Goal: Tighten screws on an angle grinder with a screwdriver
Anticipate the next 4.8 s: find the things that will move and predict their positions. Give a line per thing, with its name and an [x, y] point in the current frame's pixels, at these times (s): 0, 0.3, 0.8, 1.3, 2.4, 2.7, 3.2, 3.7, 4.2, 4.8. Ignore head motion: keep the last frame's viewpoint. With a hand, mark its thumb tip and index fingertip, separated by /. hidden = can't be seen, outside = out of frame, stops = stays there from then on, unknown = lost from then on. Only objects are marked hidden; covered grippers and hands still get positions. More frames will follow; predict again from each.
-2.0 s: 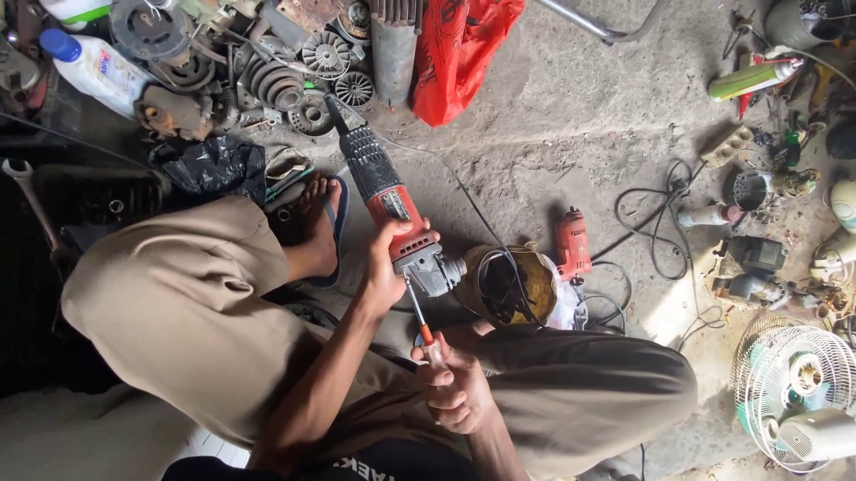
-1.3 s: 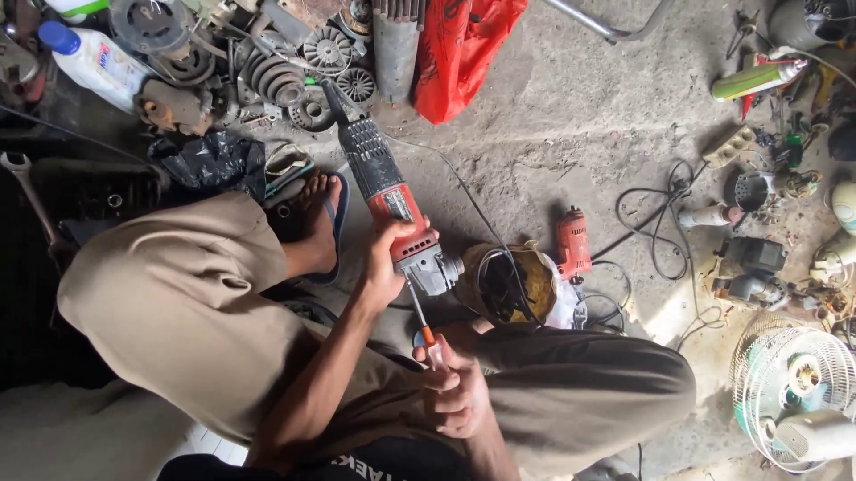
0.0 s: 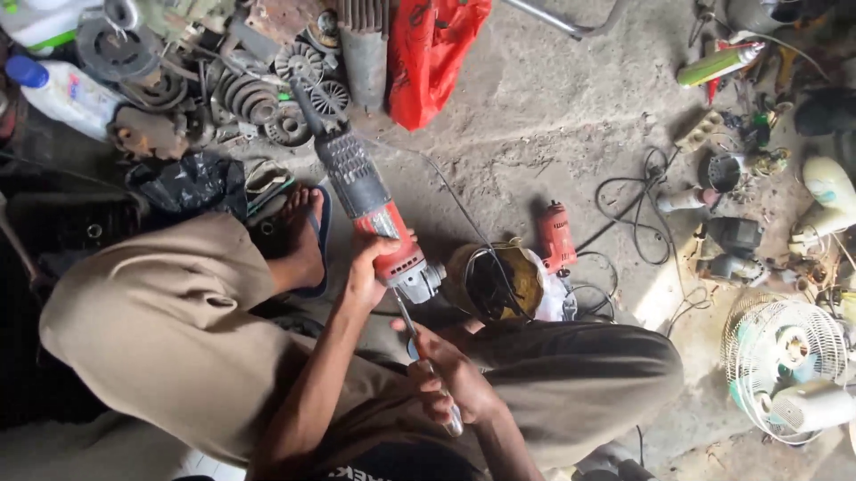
red and black angle grinder: [372, 211] [370, 210] [370, 215] [369, 214] [378, 208] [384, 212] [399, 233] [368, 220] [365, 214] [346, 211]
screwdriver with clear and orange handle: [423, 358] [452, 340] [440, 335] [435, 336] [416, 326] [422, 352] [410, 363] [423, 338] [415, 344] [408, 332]
left hand: [396, 242]/[402, 224] [389, 231]/[392, 209] [382, 228]/[390, 206] [379, 227]/[390, 206] [404, 237]/[406, 228] [409, 243]/[414, 232] [422, 268]/[421, 268] [397, 246]/[388, 237] [390, 242]/[395, 231] [376, 237]/[381, 224]
right hand: [422, 333]/[398, 329] [452, 342]/[435, 308] [440, 341]/[430, 305] [432, 340]/[430, 305] [417, 328]/[409, 324] [425, 332]/[406, 332] [401, 376]/[410, 350] [429, 361]/[431, 331] [437, 350]/[411, 338] [415, 342]/[407, 325]

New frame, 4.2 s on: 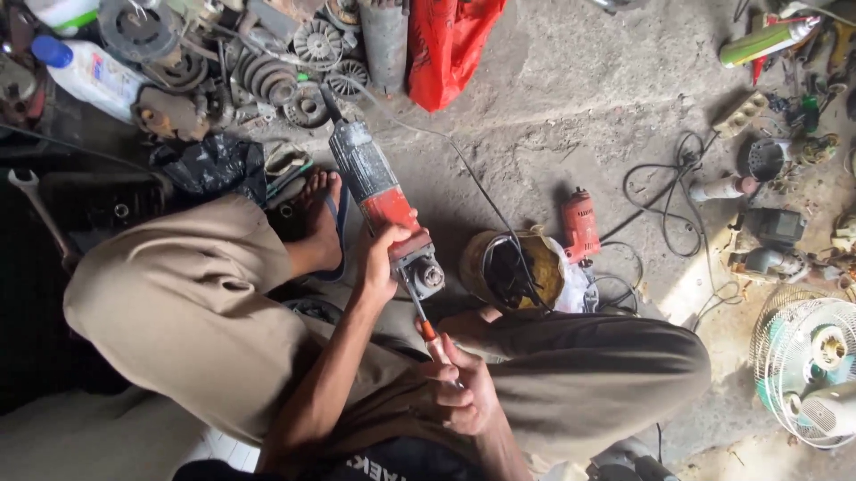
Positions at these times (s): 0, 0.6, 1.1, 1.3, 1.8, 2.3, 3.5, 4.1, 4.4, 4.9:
red and black angle grinder: [380, 198] [361, 195] [360, 196] [362, 198] [359, 184] [382, 201] [376, 207] [383, 206] [373, 208] [384, 207]
screwdriver with clear and orange handle: [428, 331] [421, 319] [425, 321] [420, 320] [414, 316] [439, 358] [443, 330] [437, 345] [441, 324] [434, 339]
left hand: [405, 227]/[410, 216] [390, 222]/[396, 208] [390, 220]/[395, 207] [393, 219]/[398, 207] [390, 217]/[397, 206] [395, 227]/[389, 220] [403, 222]/[412, 214] [411, 233]/[415, 223] [403, 226]/[405, 219] [410, 230]/[417, 223]
right hand: [450, 339]/[424, 326] [428, 330]/[421, 312] [428, 350]/[436, 328] [427, 337]/[431, 310] [427, 325]/[409, 314] [453, 363]/[429, 354] [446, 343]/[446, 312] [454, 363]/[420, 346] [444, 345]/[449, 317] [451, 336]/[423, 330]

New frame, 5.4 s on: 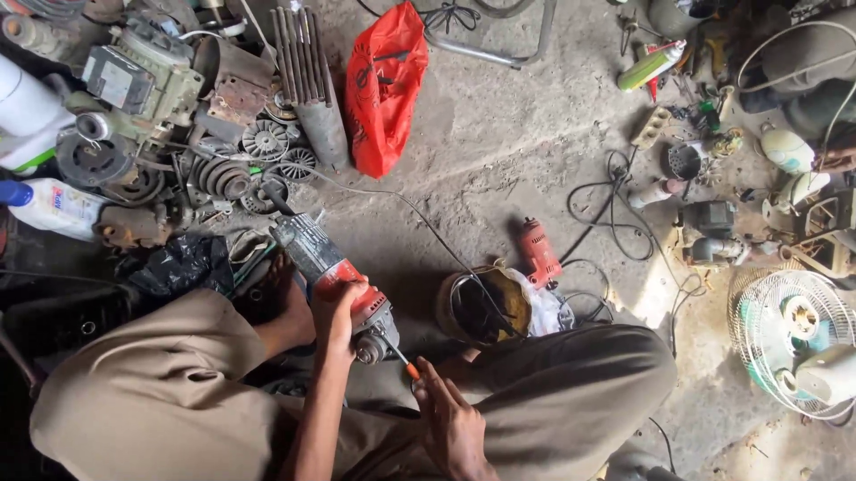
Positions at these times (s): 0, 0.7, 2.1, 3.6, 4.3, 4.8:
screwdriver with clear and orange handle: [413, 371] [412, 380] [417, 390] [425, 370] [420, 377] [408, 370]
right hand: [421, 389]/[422, 357] [430, 377]/[401, 373] [437, 393]/[414, 384] [433, 386]/[427, 360] [434, 420]/[424, 397] [422, 378]/[403, 369]

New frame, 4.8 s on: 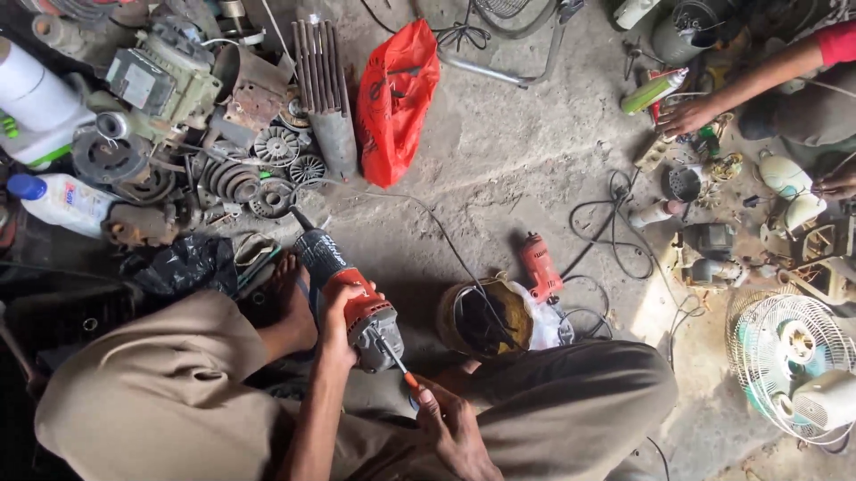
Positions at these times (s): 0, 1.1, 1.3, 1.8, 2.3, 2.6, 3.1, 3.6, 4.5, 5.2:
red and black angle grinder: [342, 285] [340, 282] [338, 278] [343, 276] [342, 277] [342, 275] [336, 277] [350, 280] [366, 281] [361, 280]
screwdriver with clear and orange handle: [411, 381] [401, 381] [404, 383] [400, 388] [411, 384] [408, 386] [408, 376] [410, 394] [413, 407] [432, 384]
left hand: [360, 289]/[370, 287] [374, 290]/[362, 290] [372, 290]/[346, 287] [372, 296]/[352, 282] [376, 295]/[347, 283] [375, 294]/[350, 286] [370, 291]/[344, 288] [378, 297]/[362, 289] [386, 303]/[381, 292] [366, 291]/[389, 293]
right hand: [425, 390]/[405, 380] [410, 405]/[411, 373] [409, 409]/[407, 374] [422, 397]/[404, 388] [416, 405]/[421, 378] [424, 391]/[396, 398] [411, 392]/[414, 364] [426, 387]/[391, 376] [402, 382]/[415, 393] [430, 412]/[431, 360]

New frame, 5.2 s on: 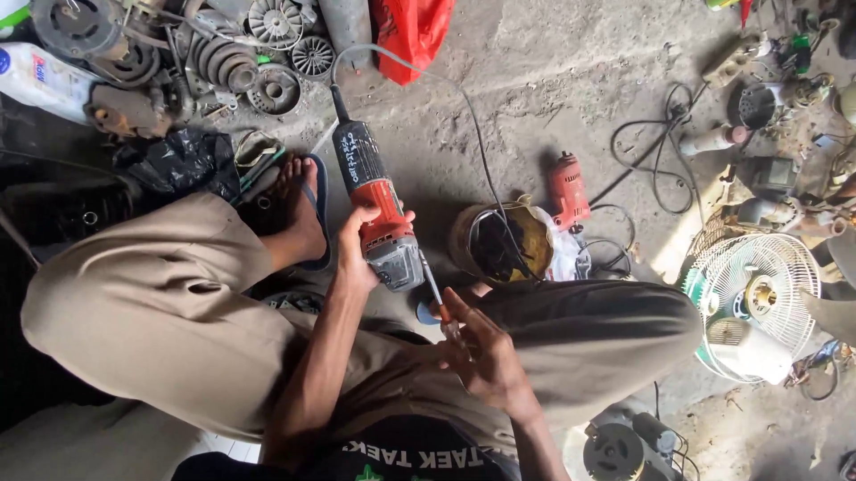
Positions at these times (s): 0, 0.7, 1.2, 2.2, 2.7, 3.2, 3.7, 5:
red and black angle grinder: [373, 195] [369, 197] [389, 210] [415, 221] [429, 208] [396, 184] [409, 181] [385, 298]
screwdriver with clear and orange handle: [444, 314] [441, 294] [454, 265] [456, 256] [432, 230] [480, 221] [546, 143] [472, 244]
left hand: [378, 208]/[403, 212] [387, 206]/[393, 203] [373, 210]/[409, 196] [398, 214]/[438, 230] [401, 205]/[431, 228] [416, 190]/[414, 199] [411, 205]/[397, 167] [379, 235]/[410, 249]
right hand: [440, 341]/[445, 290] [442, 315]/[445, 282] [423, 297]/[441, 263] [407, 308]/[443, 269] [398, 282]/[432, 240] [495, 250]/[493, 221] [547, 190]/[553, 151] [479, 283]/[496, 268]

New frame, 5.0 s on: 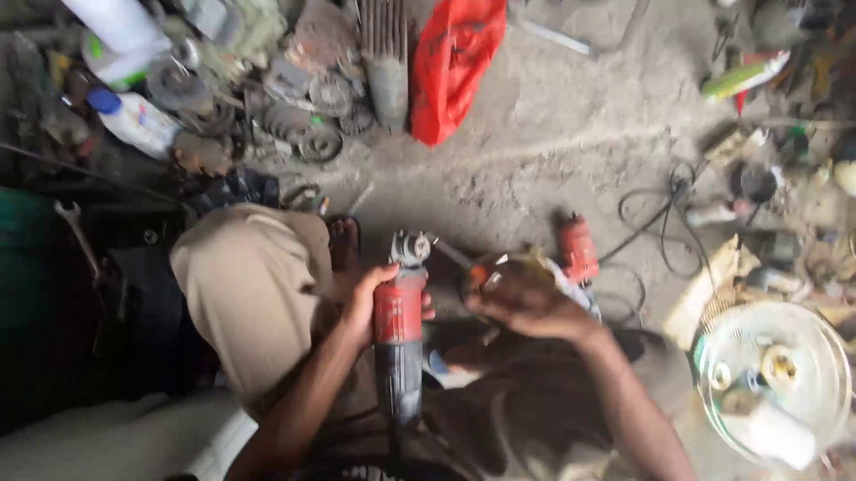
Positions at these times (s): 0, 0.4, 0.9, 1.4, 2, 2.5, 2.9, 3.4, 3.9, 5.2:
red and black angle grinder: [399, 321] [402, 338] [399, 333] [398, 336] [396, 335] [397, 336] [398, 336] [397, 334] [393, 330] [394, 328]
screwdriver with clear and orange handle: [477, 271] [513, 299] [484, 289] stops
left hand: [400, 263]/[425, 280] [425, 285]/[430, 258] [416, 258]/[424, 249] [412, 259]/[419, 248] [411, 260]/[418, 248] [413, 265]/[420, 250] [423, 275]/[424, 252] [416, 265]/[420, 249] stops
right hand: [482, 306]/[498, 294] [532, 328]/[518, 299] [512, 306]/[493, 291] [504, 307]/[484, 289] [502, 306]/[485, 288] [499, 296]/[487, 286] [504, 290]/[492, 290] [503, 287]/[494, 290] [490, 291]/[484, 279] [485, 293]/[498, 282]

